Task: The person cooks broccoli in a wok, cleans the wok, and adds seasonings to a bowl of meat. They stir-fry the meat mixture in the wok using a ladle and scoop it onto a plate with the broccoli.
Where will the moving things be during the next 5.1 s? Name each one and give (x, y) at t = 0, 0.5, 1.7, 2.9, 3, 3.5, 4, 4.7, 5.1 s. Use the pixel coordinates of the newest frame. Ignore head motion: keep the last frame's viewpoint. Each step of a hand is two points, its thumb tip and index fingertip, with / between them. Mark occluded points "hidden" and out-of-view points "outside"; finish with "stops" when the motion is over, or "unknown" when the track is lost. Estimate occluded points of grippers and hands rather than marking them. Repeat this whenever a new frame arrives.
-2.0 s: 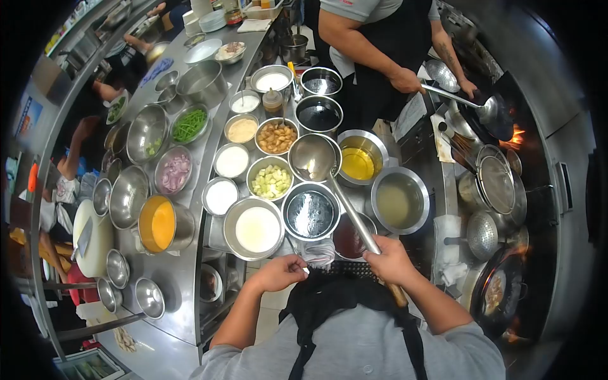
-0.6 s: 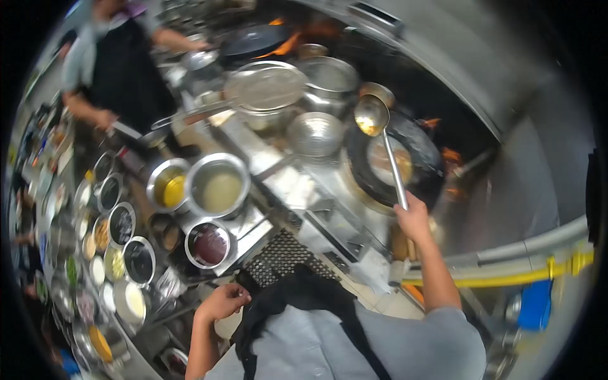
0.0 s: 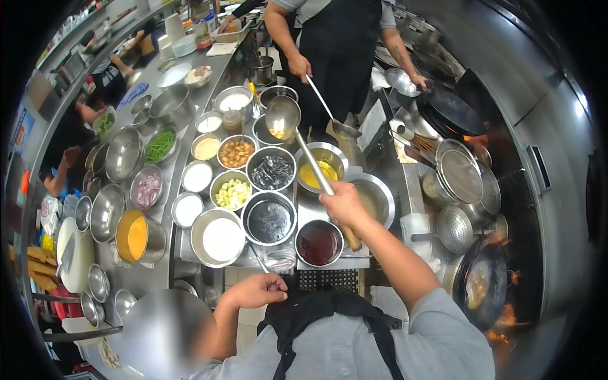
long steel ladle with wooden handle: (306, 152) (293, 147) (289, 141) (477, 297) (489, 311) (499, 324) (499, 324) (508, 333) (486, 284)
squeeze bottle of dark sauce: (233, 120) (233, 120) (232, 120) (369, 251) (415, 264) (488, 278) (495, 285) (486, 270) (443, 284)
left hand: (285, 298)/(284, 291) (265, 280)/(266, 276) (235, 126)/(225, 112) (376, 263)/(366, 231) (416, 282)/(414, 250) (483, 291)/(493, 275) (497, 298)/(503, 282) (484, 281)/(488, 267) (450, 302)/(455, 268)
right hand: (324, 199)/(320, 192) (308, 187)/(306, 185) (302, 181)/(302, 180) (474, 338)/(465, 329) (480, 349)/(475, 340) (480, 347)/(480, 346) (483, 344)/(480, 346) (486, 356)/(487, 354) (473, 326)/(473, 320)

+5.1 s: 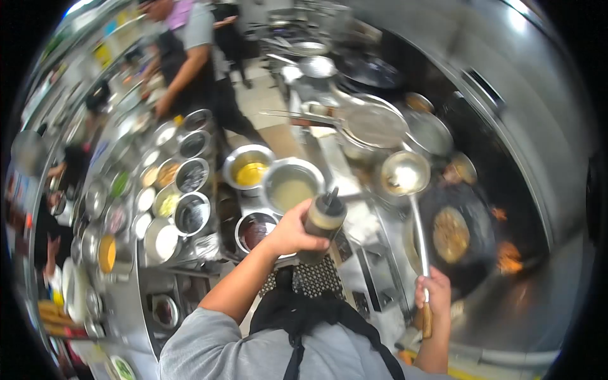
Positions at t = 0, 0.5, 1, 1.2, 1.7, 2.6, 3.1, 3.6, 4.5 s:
long steel ladle with wooden handle: (417, 220) (197, 125) (190, 125) (192, 125) (210, 111) (458, 254) (486, 285) (471, 271) (467, 269)
black wok: (456, 233) (456, 233) (456, 233) (456, 233) (456, 233) (457, 235) (449, 250) (450, 247) (458, 240)
squeeze bottle of dark sauce: (321, 226) (151, 193) (141, 145) (148, 142) (162, 150) hidden hidden hidden hidden
stir-fried meat mixture: (450, 234) (450, 234) (450, 234) (450, 234) (450, 234) (450, 234) (446, 243) (463, 231) (451, 240)
left hand: (329, 244)/(330, 205) (156, 206)/(154, 181) (149, 146)/(138, 140) (155, 144)/(143, 138) (167, 153)/(158, 148) (440, 270)/(442, 263) (445, 293)/(432, 289) (425, 298)/(416, 295) (441, 278)/(431, 274)
right hand: (419, 277)/(418, 270) (213, 146)/(217, 148) (198, 139)/(200, 140) (199, 139)/(202, 140) (232, 124)/(224, 129) (452, 287)/(457, 280) (473, 320)/(479, 311) (461, 309)/(468, 297) (456, 299)/(462, 291)

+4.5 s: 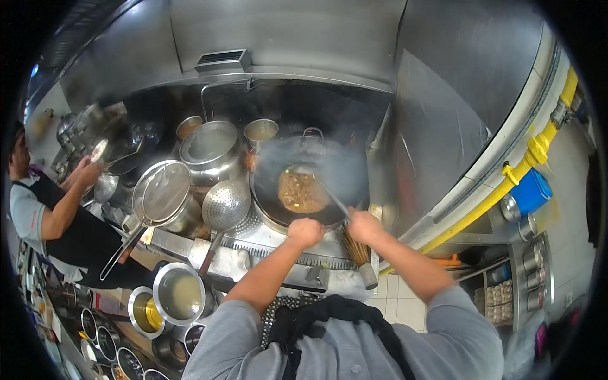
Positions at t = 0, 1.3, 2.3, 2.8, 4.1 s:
long steel ladle with wooden handle: (333, 198) (210, 323) outside outside (277, 290)
left hand: (323, 228)/(314, 233) outside outside outside (270, 349)/(258, 331)
right hand: (353, 225)/(350, 213) (279, 350)/(262, 336) outside outside (342, 305)/(316, 292)

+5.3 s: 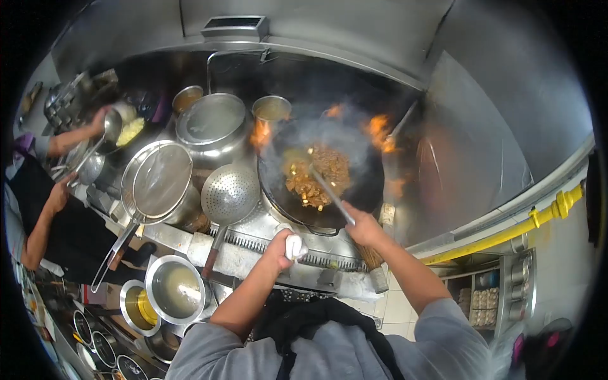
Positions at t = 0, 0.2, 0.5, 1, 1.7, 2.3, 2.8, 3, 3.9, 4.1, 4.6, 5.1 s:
long steel ladle with wooden handle: (326, 188) (351, 208) (380, 219) (375, 213) (373, 229) (363, 220) (410, 221) (362, 232) (359, 229) (354, 223) (375, 236) (371, 217)
black wok: (321, 174) (324, 177) (325, 182) (323, 196) (324, 190) (328, 184) (333, 191) (336, 202) (323, 201) (326, 201) (324, 195) (328, 193)
white cloth: (294, 246) (323, 236) (337, 246) (331, 289) (332, 260) (328, 258) (331, 286) (332, 276) (316, 293) (318, 281) (322, 262) (313, 278)
stir-fried meat mixture: (318, 176) (320, 179) (329, 192) (320, 187) (319, 195) (322, 190) (319, 183) (319, 199) (326, 182) (328, 179) (346, 196) (336, 169)
left hand: (292, 230)/(299, 234) (320, 220)/(326, 224) (330, 228)/(338, 230) (323, 262)/(330, 261) (328, 239)/(334, 243) (325, 242)/(331, 245) (328, 265)/(325, 266) (330, 253)/(333, 259) (315, 272)/(318, 274) (315, 263)/(318, 265) (318, 237)/(322, 241) (308, 264)/(307, 261)
right hand: (354, 226)/(349, 202) (377, 244)/(371, 220) (411, 258)/(404, 231) (406, 246)/(397, 222) (411, 260)/(398, 235) (398, 255)/(388, 232) (412, 239)/(415, 244) (376, 244)/(376, 251) (368, 240)/(373, 247) (359, 238)/(367, 248) (390, 256)/(393, 263) (384, 236)/(382, 241)

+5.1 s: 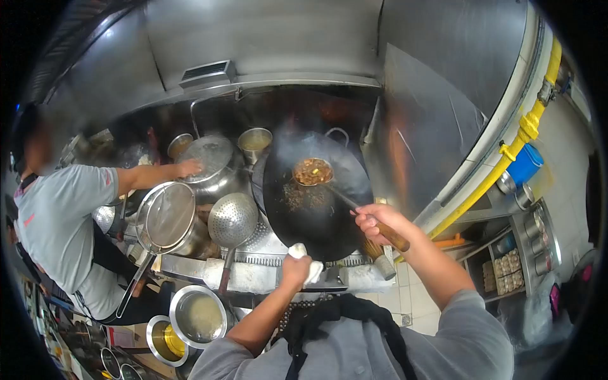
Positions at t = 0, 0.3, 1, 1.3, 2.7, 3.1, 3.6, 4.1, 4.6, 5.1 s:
long steel ladle with wooden handle: (344, 199) (341, 203) (357, 181) (357, 218) hidden hidden hidden hidden hidden hidden
black wok: (315, 198) (310, 198) (322, 195) (316, 224) hidden hidden hidden hidden hidden hidden
white cloth: (310, 266) (297, 254) (292, 266) (302, 289) outside outside stops
stir-fried meat mixture: (312, 172) (308, 176) (317, 145) (314, 185) hidden hidden hidden hidden hidden hidden
left hand: (307, 259)/(307, 258) (298, 243)/(303, 246) (292, 258)/(285, 252) (301, 280)/(305, 282) outside outside outside stops
right hand: (360, 212)/(360, 217) (366, 216)/(361, 220) (385, 211)/(383, 210) (389, 243)/(382, 239) outside unknown

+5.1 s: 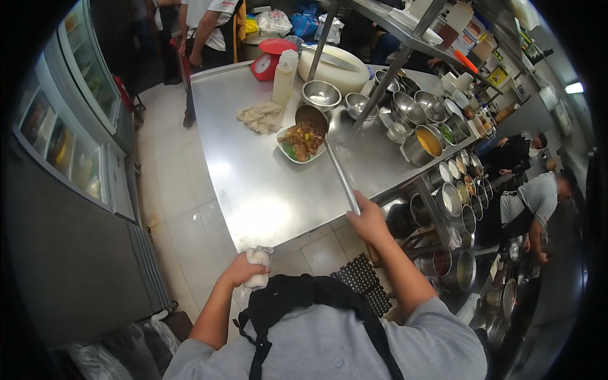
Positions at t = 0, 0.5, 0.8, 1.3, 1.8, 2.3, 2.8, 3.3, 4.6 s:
long steel ladle with wooden handle: (338, 167) (346, 171) (352, 168) (335, 173) (340, 169) (426, 233) (489, 355) (502, 362) (489, 369)
black wok: hidden hidden hidden hidden hidden hidden (491, 363) (484, 361) (460, 373)
white cloth: (257, 267) (258, 267) (257, 266) (259, 266) (261, 266) (331, 255) (454, 320) (464, 350) (419, 340)
left hand: (267, 270)/(265, 264) (267, 271)/(266, 264) (268, 271)/(266, 264) (267, 270)/(266, 264) (269, 270)/(267, 263) (342, 254)/(339, 255) (460, 315)/(458, 321) (470, 350)/(464, 351) (423, 338)/(421, 345)
right hand: (351, 213)/(356, 190) (348, 206)/(352, 189) (356, 208)/(357, 191) (347, 219)/(353, 194) (352, 220)/(360, 194) (429, 288)/(424, 269) (474, 367)/(479, 364) (490, 366)/(488, 367) (482, 374)/(481, 374)

